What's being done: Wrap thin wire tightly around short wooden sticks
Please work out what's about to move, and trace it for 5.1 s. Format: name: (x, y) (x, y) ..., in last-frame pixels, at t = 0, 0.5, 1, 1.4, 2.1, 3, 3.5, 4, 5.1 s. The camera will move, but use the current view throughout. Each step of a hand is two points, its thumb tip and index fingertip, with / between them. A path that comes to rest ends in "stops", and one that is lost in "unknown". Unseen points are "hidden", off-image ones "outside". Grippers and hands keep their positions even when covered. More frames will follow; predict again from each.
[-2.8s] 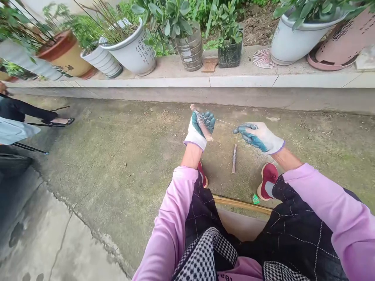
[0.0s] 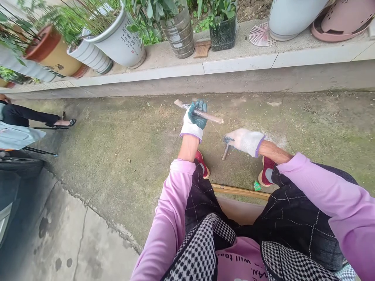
thick wooden stick wrapped in wire: (199, 112) (208, 105) (236, 131) (226, 133) (207, 113) (206, 103) (231, 126) (221, 123) (220, 96)
thin wooden stick with wire: (226, 148) (227, 146) (232, 146) (234, 145) (236, 139) (237, 142) (240, 143) (242, 142) (227, 138)
left hand: (193, 104)/(193, 96) (218, 106)/(209, 98) (232, 144)/(238, 134) (220, 137)/(226, 132) (202, 98)/(207, 94) (217, 108)/(210, 98) (228, 138)/(232, 128) (217, 129)/(221, 123) (219, 96)/(226, 100)
right hand: (228, 142)/(229, 148) (229, 132)/(228, 136) (253, 119)/(252, 121) (247, 119)/(241, 118) (240, 125)/(236, 128) (239, 124)/(238, 128) (252, 113)/(251, 118) (242, 117)/(241, 122) (219, 116)/(231, 115)

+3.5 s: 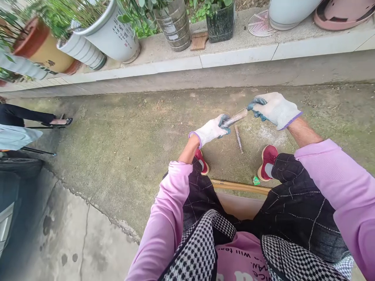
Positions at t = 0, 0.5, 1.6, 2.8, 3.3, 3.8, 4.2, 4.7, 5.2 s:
thick wooden stick wrapped in wire: (230, 121) (220, 119) (218, 90) (236, 95) (243, 118) (234, 125) (234, 98) (235, 129) (232, 106)
thin wooden stick with wire: (239, 139) (240, 138) (224, 135) (226, 144) (226, 145) (224, 149) (225, 150) (223, 152) (222, 152)
left hand: (227, 133)/(231, 124) (215, 125)/(219, 119) (217, 91)/(225, 94) (225, 122)/(226, 123) (221, 126)/(222, 127) (216, 122)/(218, 122) (225, 133)/(231, 132) (218, 125)/(221, 124) (226, 122)/(225, 122)
right hand: (251, 107)/(250, 113) (241, 112)/(240, 117) (217, 111)/(229, 110) (243, 114)/(243, 106) (259, 121)/(258, 122) (246, 132)/(248, 129) (248, 111)/(247, 109) (251, 133)/(251, 131) (241, 120)/(241, 115)

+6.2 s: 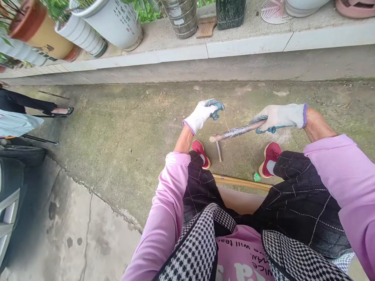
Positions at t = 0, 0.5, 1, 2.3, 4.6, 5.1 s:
thick wooden stick wrapped in wire: (238, 131) (239, 87) (239, 126) (233, 110) (244, 90) (246, 125)
thin wooden stick with wire: (219, 148) (219, 148) (216, 148) (210, 149) hidden (213, 141)
left hand: (221, 108)/(221, 108) (235, 121)/(237, 120) (222, 120)/(226, 119) (237, 102)/(231, 106) unknown
right hand: (252, 136)/(254, 131) (251, 104)/(250, 102) (255, 131)/(256, 127) (232, 122)/(235, 120) (245, 104)/(247, 102) (255, 132)/(257, 129)

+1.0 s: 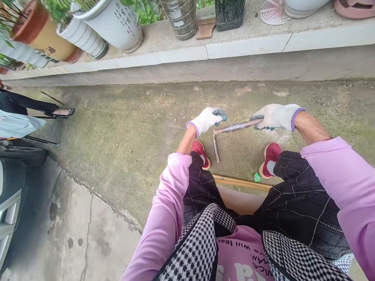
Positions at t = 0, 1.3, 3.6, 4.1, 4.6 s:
thick wooden stick wrapped in wire: (238, 126) (233, 110) (244, 91) (246, 126) (242, 116)
thin wooden stick with wire: (216, 148) (210, 150) hidden (213, 141) (217, 139)
left hand: (222, 120)/(226, 119) (237, 103)/(231, 107) unknown
right hand: (255, 132)/(256, 127) (231, 122)/(234, 120) (245, 104)/(247, 103) (255, 133)/(257, 129) (248, 127)/(248, 121)

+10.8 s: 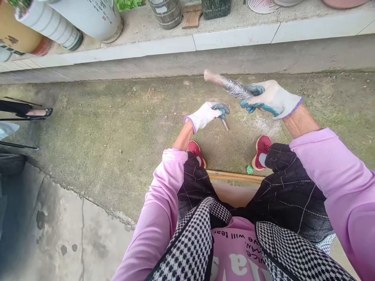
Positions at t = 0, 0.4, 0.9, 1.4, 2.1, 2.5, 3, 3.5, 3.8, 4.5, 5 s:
thick wooden stick wrapped in wire: (235, 88) (241, 80) (237, 117) (237, 124) (237, 109) (234, 125) (245, 65) (236, 102) (233, 124) (224, 92) (234, 111)
thin wooden stick with wire: (224, 120) (230, 119) (228, 121) (227, 124) (227, 125) (227, 124) (229, 129) (233, 133) (232, 133) stops
left hand: (223, 116)/(226, 115) (228, 123)/(233, 123) (229, 113)/(229, 113) (225, 111)/(224, 110) (223, 117)/(222, 118) (220, 116)/(220, 116) (229, 115)/(233, 115) (223, 116)/(226, 116) (218, 112)/(221, 112) (228, 114)/(230, 116) unknown
right hand: (238, 106)/(241, 100) (248, 95)/(247, 91) (249, 120)/(248, 119) (249, 129)/(249, 126) (248, 115)/(246, 113) (247, 130)/(248, 127) (233, 89)/(236, 83) (249, 107)/(248, 106) (243, 129)/(243, 128) (230, 106)/(234, 103) (240, 116)/(241, 115)

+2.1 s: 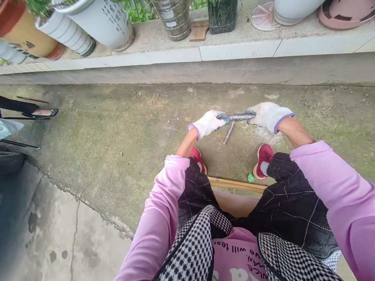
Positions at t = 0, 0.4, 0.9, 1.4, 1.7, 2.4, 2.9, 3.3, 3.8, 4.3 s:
thick wooden stick wrapped in wire: (239, 117) (236, 132) (248, 77) (239, 110) (235, 131) (227, 101) (236, 119) (233, 108) (252, 96) (242, 130)
thin wooden stick with wire: (229, 132) (229, 132) (232, 137) (235, 140) stops
left hand: (226, 125)/(224, 125) (222, 123)/(222, 124) (231, 122)/(236, 123) (226, 123)/(229, 124) (221, 119)/(224, 120) (231, 122)/(233, 123) unknown
right hand: (250, 123)/(248, 121) (249, 138)/(250, 135) (236, 99)/(239, 93) (251, 116)/(250, 114) (246, 137)/(245, 135) (233, 114)/(236, 111) (242, 124)/(243, 123) (236, 121)/(241, 118) (242, 103)/(252, 108) (256, 137)/(256, 134)

